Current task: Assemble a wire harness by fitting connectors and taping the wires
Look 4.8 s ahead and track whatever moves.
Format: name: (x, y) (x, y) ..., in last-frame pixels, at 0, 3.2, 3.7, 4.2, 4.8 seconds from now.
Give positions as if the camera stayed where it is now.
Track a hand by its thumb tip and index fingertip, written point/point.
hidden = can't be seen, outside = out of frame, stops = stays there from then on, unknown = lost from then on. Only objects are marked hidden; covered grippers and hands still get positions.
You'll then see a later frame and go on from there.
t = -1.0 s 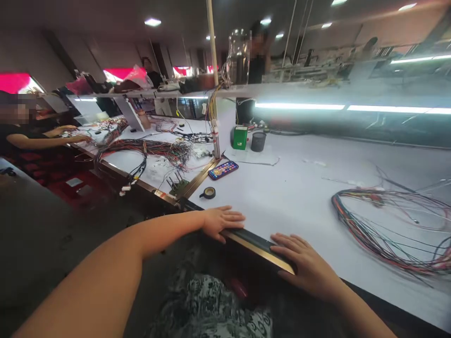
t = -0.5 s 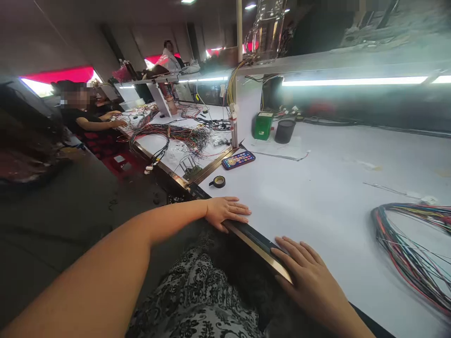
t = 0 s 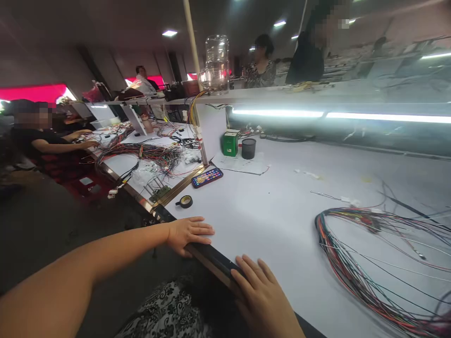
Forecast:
multicolored wire harness: (331, 252) (331, 252) (331, 252) (331, 252) (323, 238)
left hand: (189, 256)/(211, 243) (202, 242)/(211, 242) (194, 230)/(201, 226) (182, 185)/(189, 180) (228, 194)/(233, 189)

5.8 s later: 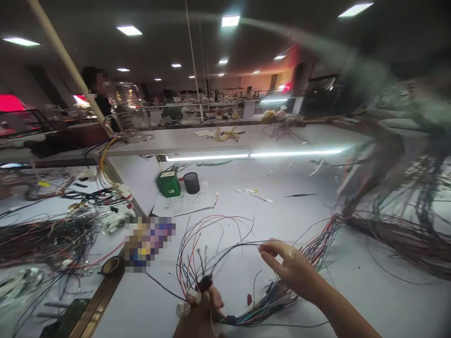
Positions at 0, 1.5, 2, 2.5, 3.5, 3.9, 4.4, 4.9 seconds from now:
multicolored wire harness: (233, 319) hidden hidden (237, 308) (229, 303) (230, 305) (236, 307) (238, 309)
smartphone: (151, 241) (161, 234) (169, 213) (167, 210) (163, 215) stops

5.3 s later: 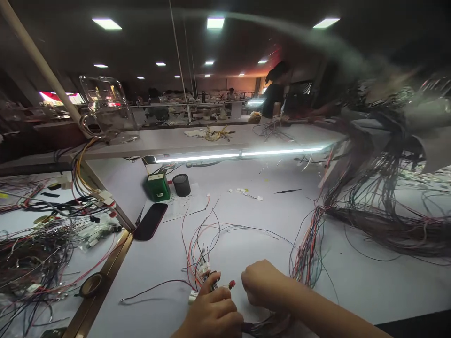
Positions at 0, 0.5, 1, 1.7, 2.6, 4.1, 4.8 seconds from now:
multicolored wire harness: (248, 328) (241, 311) (237, 309) (246, 298) (244, 298) (257, 311) (241, 270)
left hand: (242, 319)/(240, 321) (240, 307)/(237, 310) (239, 302)/(234, 313) (241, 302)/(242, 300) (242, 301)/(241, 298) (249, 314)/(259, 316) (235, 273)/(238, 280)
right hand: (252, 296)/(253, 300) (248, 321)/(252, 318) (243, 313)/(244, 317) (253, 299)/(251, 302) (247, 284)/(253, 296) (253, 304)/(254, 306) (242, 275)/(247, 286)

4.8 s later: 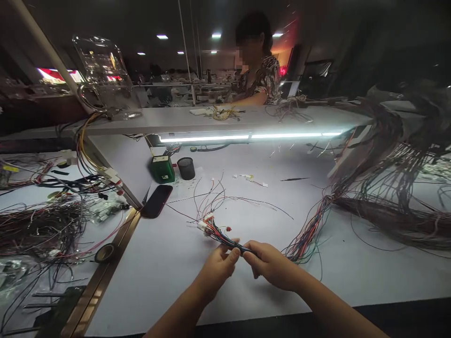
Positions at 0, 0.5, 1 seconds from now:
multicolored wire harness: (243, 249) (235, 267) (243, 253)
left hand: (238, 251)/(240, 257) (238, 244)/(229, 249) (241, 266)/(246, 264)
right hand: (244, 253)/(248, 263) (241, 275)/(243, 276) (250, 258)/(252, 275)

